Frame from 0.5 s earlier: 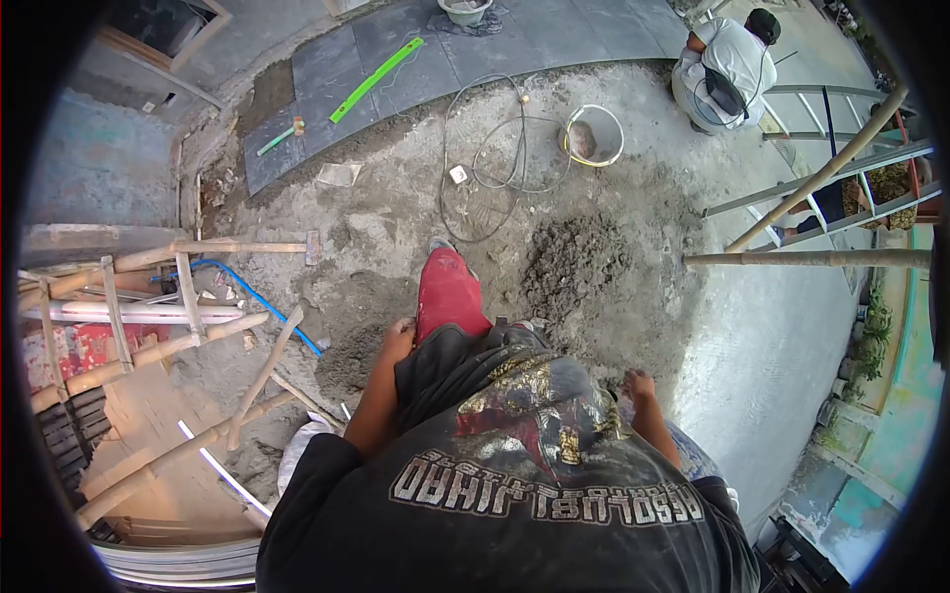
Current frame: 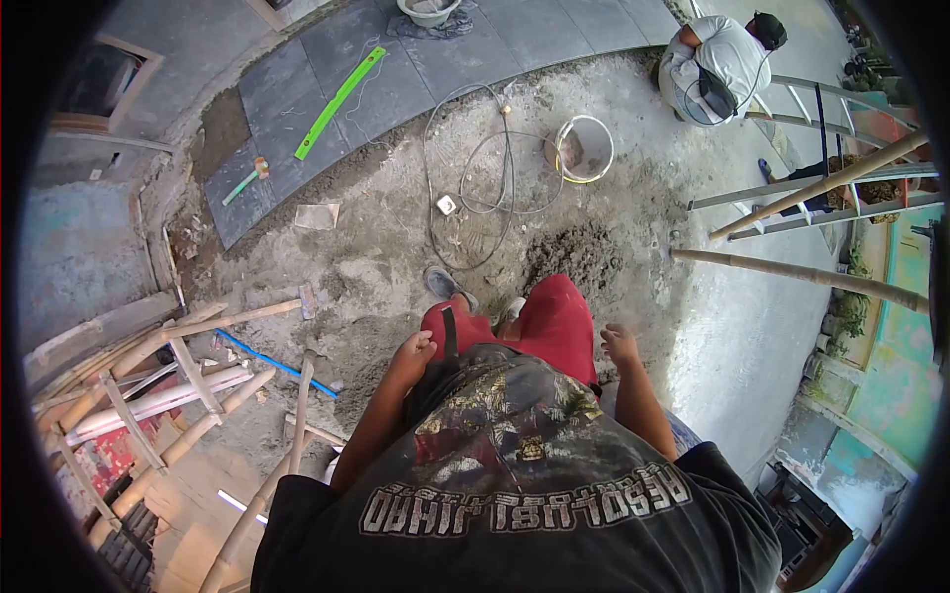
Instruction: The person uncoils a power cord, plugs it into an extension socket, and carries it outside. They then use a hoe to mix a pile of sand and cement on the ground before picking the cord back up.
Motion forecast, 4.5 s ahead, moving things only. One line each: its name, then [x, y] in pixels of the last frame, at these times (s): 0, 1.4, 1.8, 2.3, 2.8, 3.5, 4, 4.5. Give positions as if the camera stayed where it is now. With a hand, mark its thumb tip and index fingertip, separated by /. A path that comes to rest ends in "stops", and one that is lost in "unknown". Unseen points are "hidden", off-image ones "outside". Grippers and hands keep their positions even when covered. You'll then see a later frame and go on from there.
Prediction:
extension cord with yellowish plug and white socket: [472, 200] [458, 179] [372, 197] [222, 350] [149, 379] [218, 430] [270, 508] [298, 480]
left hand: [436, 347]/[431, 337] [526, 321]/[501, 322] [456, 314]/[443, 311] [272, 271]/[266, 262] unknown
right hand: [604, 331]/[609, 327] [493, 135]/[500, 137] [427, 158]/[422, 159] [165, 305]/[160, 257] unknown

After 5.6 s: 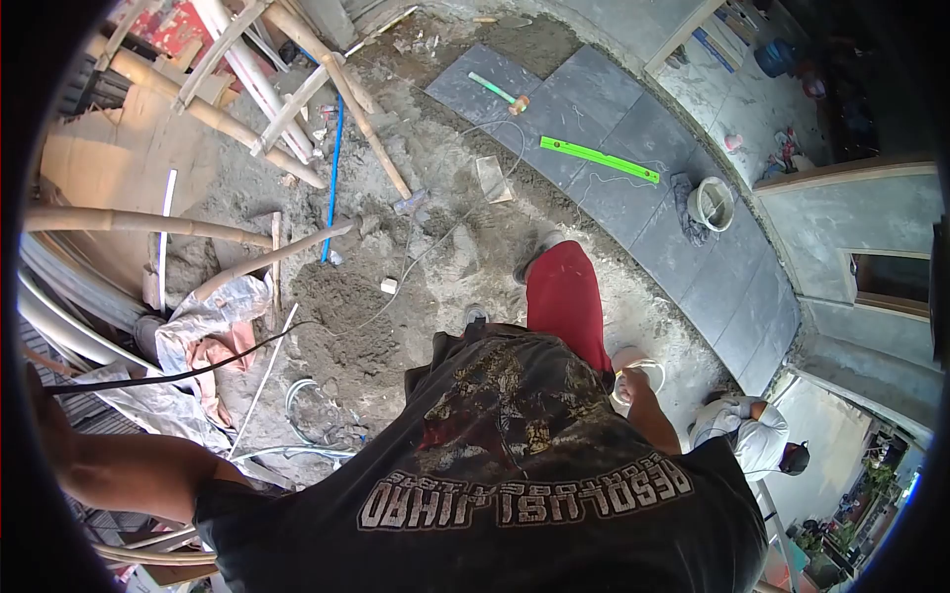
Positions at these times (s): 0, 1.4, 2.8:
extension cord with yellowish plug and white socket: [423, 255] outside outside
right hand: [622, 368]/[620, 369] [605, 29]/[606, 35] outside

